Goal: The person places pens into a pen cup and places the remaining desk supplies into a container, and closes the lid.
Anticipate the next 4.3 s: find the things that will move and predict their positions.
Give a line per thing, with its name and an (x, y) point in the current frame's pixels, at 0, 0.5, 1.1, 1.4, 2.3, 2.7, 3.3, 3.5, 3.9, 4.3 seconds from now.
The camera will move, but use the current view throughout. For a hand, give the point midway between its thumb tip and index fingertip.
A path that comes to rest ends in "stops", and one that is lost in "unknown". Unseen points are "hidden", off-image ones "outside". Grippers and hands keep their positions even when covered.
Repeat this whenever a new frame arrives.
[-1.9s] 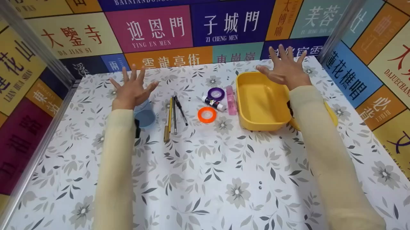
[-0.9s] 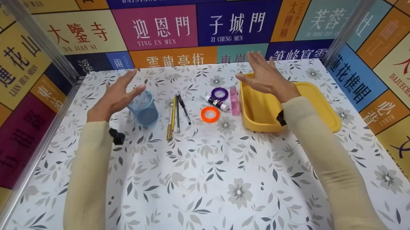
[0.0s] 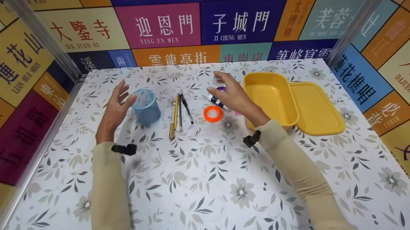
black gel pen: (187, 108) (187, 108) (187, 108) (187, 108) (186, 108) (186, 108) (184, 110) (184, 110) (184, 105) (179, 101)
left hand: (135, 84) (138, 97) (142, 101) (144, 101) (148, 102) stops
right hand: (214, 78) (203, 86) (194, 98) (192, 102) (193, 112) (195, 113) (196, 115) (195, 114) (195, 113) (193, 106)

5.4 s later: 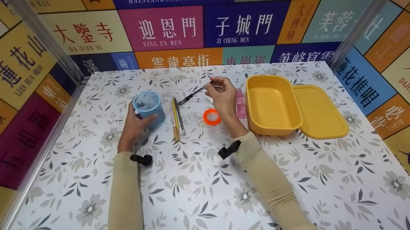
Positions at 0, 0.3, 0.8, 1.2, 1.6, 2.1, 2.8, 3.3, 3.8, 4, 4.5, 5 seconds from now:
black gel pen: (194, 93) (193, 93) (191, 87) (174, 78) (161, 77) (155, 84) (157, 92) (157, 98) stops
right hand: (212, 79) (209, 78) (206, 69) (185, 58) (170, 56) (161, 64) (164, 75) (163, 82) (163, 86) (165, 85) (176, 97) (181, 108)

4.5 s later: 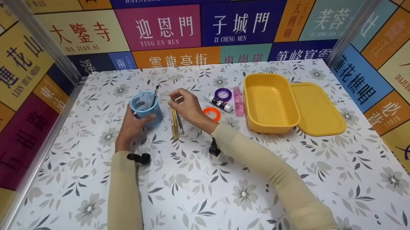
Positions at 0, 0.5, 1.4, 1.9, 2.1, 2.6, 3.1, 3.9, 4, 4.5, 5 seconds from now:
black and silver striped pencil: (179, 120) (179, 120) (178, 114) (180, 113) (182, 113) (182, 109) (183, 103) (180, 86) (180, 87) (181, 77) (176, 66)
right hand: (173, 96) (179, 107) (184, 116) (189, 120) (191, 122) (190, 118) (193, 116) (198, 90) (199, 86) (199, 60) (193, 43)

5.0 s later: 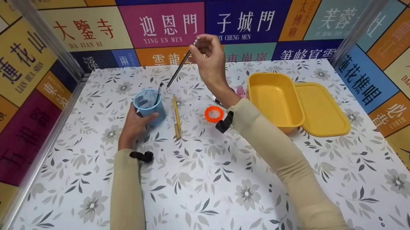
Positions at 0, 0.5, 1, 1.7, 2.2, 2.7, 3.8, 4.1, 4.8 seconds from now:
black and silver striped pencil: (182, 64) (167, 61) (161, 79) (159, 93) stops
right hand: (198, 41) (182, 37) (172, 55) (167, 77) (167, 81) (172, 92) (179, 122) (180, 125) (187, 128)

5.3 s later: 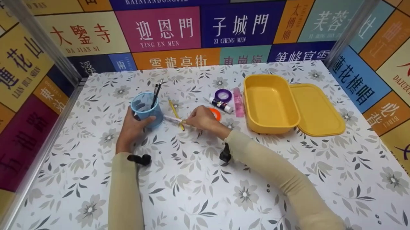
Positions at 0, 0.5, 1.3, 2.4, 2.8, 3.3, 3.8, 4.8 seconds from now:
white pen with gold cap: (180, 121) (182, 102) (178, 84) (149, 83) (152, 89) (151, 96) (153, 102) (154, 101)
right hand: (191, 120) (195, 99) (190, 65) (159, 66) (157, 72) (157, 82) (158, 89) (172, 96)

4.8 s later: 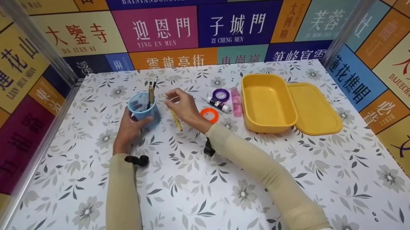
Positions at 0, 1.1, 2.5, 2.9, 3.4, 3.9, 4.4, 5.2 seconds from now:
yellow pencil: (175, 116) (174, 114) (172, 108) (176, 102) (179, 91) (173, 79) (162, 76) (149, 88)
right hand: (170, 96) (179, 115) (185, 108) (191, 91) (193, 75) (186, 59) (175, 56) (159, 66)

